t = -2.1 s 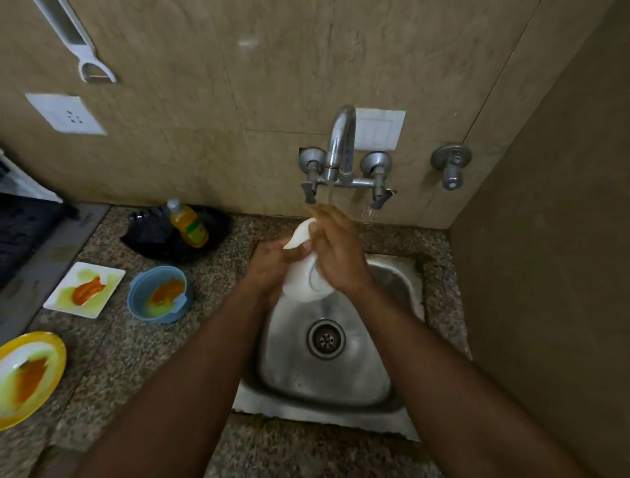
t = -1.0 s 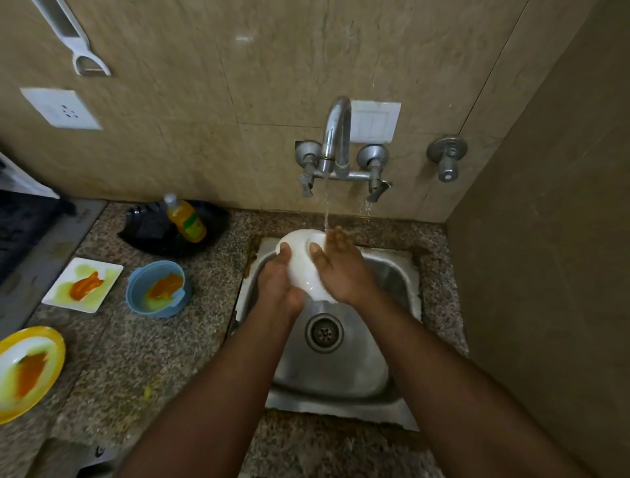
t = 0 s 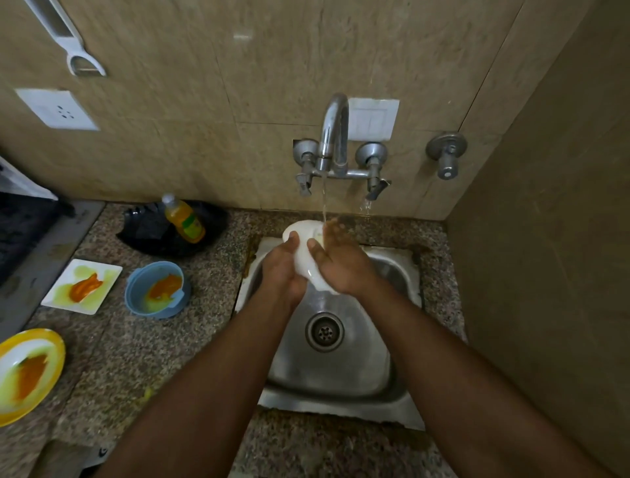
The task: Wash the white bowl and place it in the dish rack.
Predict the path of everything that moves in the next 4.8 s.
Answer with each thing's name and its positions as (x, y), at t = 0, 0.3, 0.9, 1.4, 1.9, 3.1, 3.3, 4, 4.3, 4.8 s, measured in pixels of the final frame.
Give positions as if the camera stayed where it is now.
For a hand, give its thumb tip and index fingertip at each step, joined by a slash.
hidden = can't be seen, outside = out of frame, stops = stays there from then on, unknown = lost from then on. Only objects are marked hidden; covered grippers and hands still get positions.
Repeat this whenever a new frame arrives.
white bowl: (311, 255) (319, 247) (337, 235) (330, 249) (312, 245) (316, 230) (314, 225) (303, 252) (299, 277) (267, 277)
left hand: (297, 235)/(307, 241) (292, 228)/(297, 234) (317, 207)/(327, 221) (309, 252)/(307, 236) (287, 238)/(284, 219) (276, 232)/(282, 204) (273, 228)/(277, 199) (271, 259)/(274, 244) (259, 284)/(261, 278) (230, 303)/(236, 278)
right hand: (312, 240)/(327, 224) (342, 219)/(343, 232) (329, 246)/(348, 220) (351, 293)/(340, 281) (374, 198)/(366, 188) (363, 225)/(353, 206) (364, 220)/(352, 194) (350, 243)/(336, 226) (334, 272)/(342, 273) (302, 269)/(296, 268)

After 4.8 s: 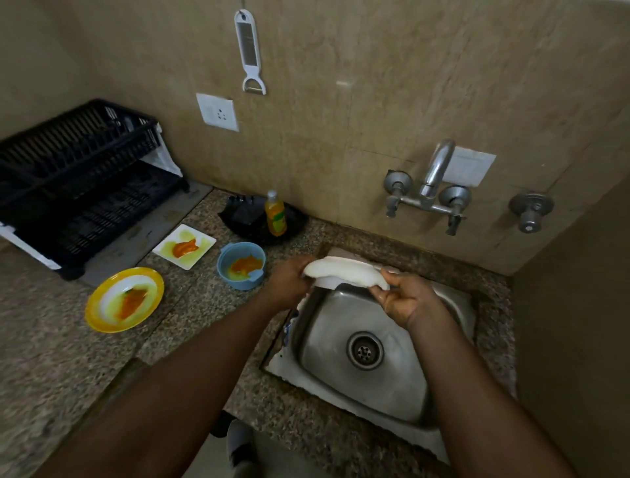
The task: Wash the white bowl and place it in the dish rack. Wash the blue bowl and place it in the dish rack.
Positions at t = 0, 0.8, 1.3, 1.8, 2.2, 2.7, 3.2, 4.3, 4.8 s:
white bowl: (345, 273) (150, 190) (136, 187) (145, 189) (137, 188) stops
blue plastic bowl: (241, 265) (241, 265) (241, 265) (241, 265) (241, 265) (241, 265) (253, 271) (386, 248) (378, 240)
left hand: (313, 285)/(318, 268) (89, 168)/(84, 147) (82, 171)/(86, 151) (85, 171)/(87, 148) (87, 171)/(84, 150) (188, 238)/(190, 234) (237, 250)/(236, 258) (379, 219)/(378, 237) (376, 211)/(373, 225)
right hand: (377, 274)/(370, 273) (158, 188)/(170, 180) (132, 181)/(143, 175) (138, 180)/(135, 183) (122, 185)/(134, 183) (216, 235)/(214, 232) (269, 278)/(264, 274) (459, 217)/(450, 238) (399, 230)/(396, 252)

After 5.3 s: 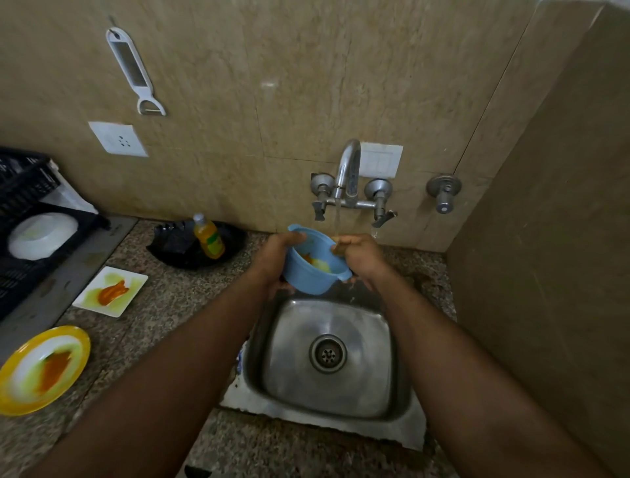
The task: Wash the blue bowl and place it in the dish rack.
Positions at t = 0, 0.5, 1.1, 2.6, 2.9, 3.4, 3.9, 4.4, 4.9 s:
blue plastic bowl: (315, 260) (321, 263) (323, 264) (330, 268) (327, 263) (326, 260) (321, 260) (319, 275) (312, 292)
left hand: (307, 241)/(311, 245) (317, 260)/(312, 249) (309, 250)/(314, 246) (314, 264)/(318, 250) (317, 249)/(317, 247) (307, 253)/(315, 239) (307, 255)/(313, 237) (309, 287)/(303, 262) (301, 277)/(297, 273)
right hand: (331, 249)/(327, 250) (335, 246)/(344, 257) (332, 246)/(334, 249) (333, 238)/(351, 251) (339, 239)/(338, 244) (342, 263)/(339, 243) (329, 297)/(325, 294) (317, 310)/(316, 297) (317, 321)/(309, 313)

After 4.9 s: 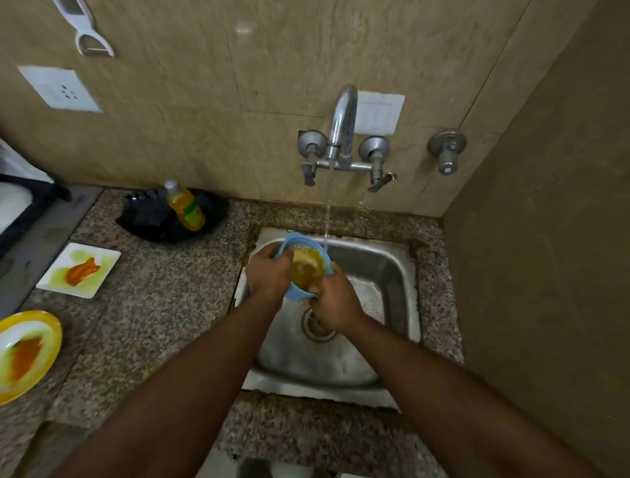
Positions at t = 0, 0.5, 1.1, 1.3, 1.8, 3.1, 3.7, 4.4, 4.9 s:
blue plastic bowl: (304, 265) (303, 270) (309, 276) (308, 262) (317, 272) (307, 272) (332, 245) (328, 245) (311, 249)
left hand: (292, 250)/(286, 245) (302, 261)/(289, 243) (296, 280)/(299, 255) (292, 265)/(297, 242) (302, 282)/(308, 261) (284, 261)/(291, 258) (313, 230)/(320, 229) (312, 229)/(315, 222) (293, 236)/(295, 229)
right hand: (310, 295)/(301, 287) (293, 303)/(294, 301) (312, 308)/(315, 285) (309, 297)/(312, 268) (320, 307)/(317, 271) (301, 328)/(303, 304) (324, 280)/(317, 265) (318, 277)/(320, 244) (300, 306)/(301, 288)

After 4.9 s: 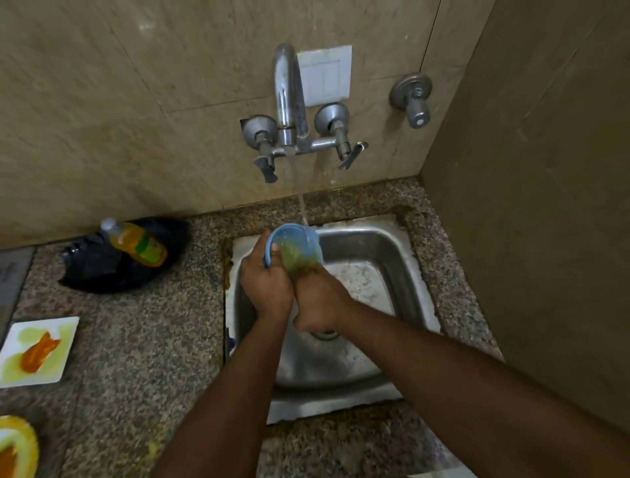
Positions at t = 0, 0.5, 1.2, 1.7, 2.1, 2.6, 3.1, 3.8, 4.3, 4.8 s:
blue plastic bowl: (294, 251) (300, 260) (304, 257) (318, 257) (319, 264) (308, 275) (301, 279) (301, 264) (300, 277) (308, 270)
left hand: (270, 244)/(269, 235) (278, 268)/(280, 237) (293, 263)/(287, 258) (336, 283)/(340, 275) (316, 300)/(314, 290) (323, 312)/(323, 290) (318, 324)/(318, 296) (314, 304)/(324, 295) (305, 314)/(307, 304) (321, 304)/(314, 295)
right hand: (301, 318)/(295, 297) (318, 279)/(316, 280) (329, 255)/(330, 227) (328, 242)/(324, 238) (330, 251)/(329, 244) (320, 261)/(318, 250) (322, 265)/(314, 263) (317, 238)/(308, 242) (313, 251)/(310, 257) (325, 246)/(321, 253)

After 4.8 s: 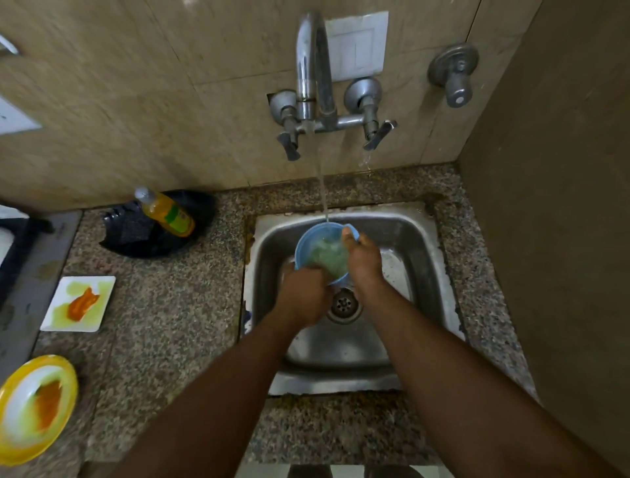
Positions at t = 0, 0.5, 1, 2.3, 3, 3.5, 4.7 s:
blue plastic bowl: (326, 252) (320, 269) (316, 242) (319, 241) (322, 240) (320, 246) (325, 251)
left hand: (336, 287)/(330, 278) (323, 257)/(333, 245) (341, 286)/(339, 237) (348, 297)/(351, 248) (303, 250)/(282, 211) (305, 253)/(298, 218) (298, 243)/(311, 230)
right hand: (345, 230)/(340, 237) (332, 268)/(309, 268) (337, 247)/(338, 219) (334, 222)/(332, 210) (332, 259)/(334, 229) (320, 242)/(337, 243) (318, 215)/(347, 237)

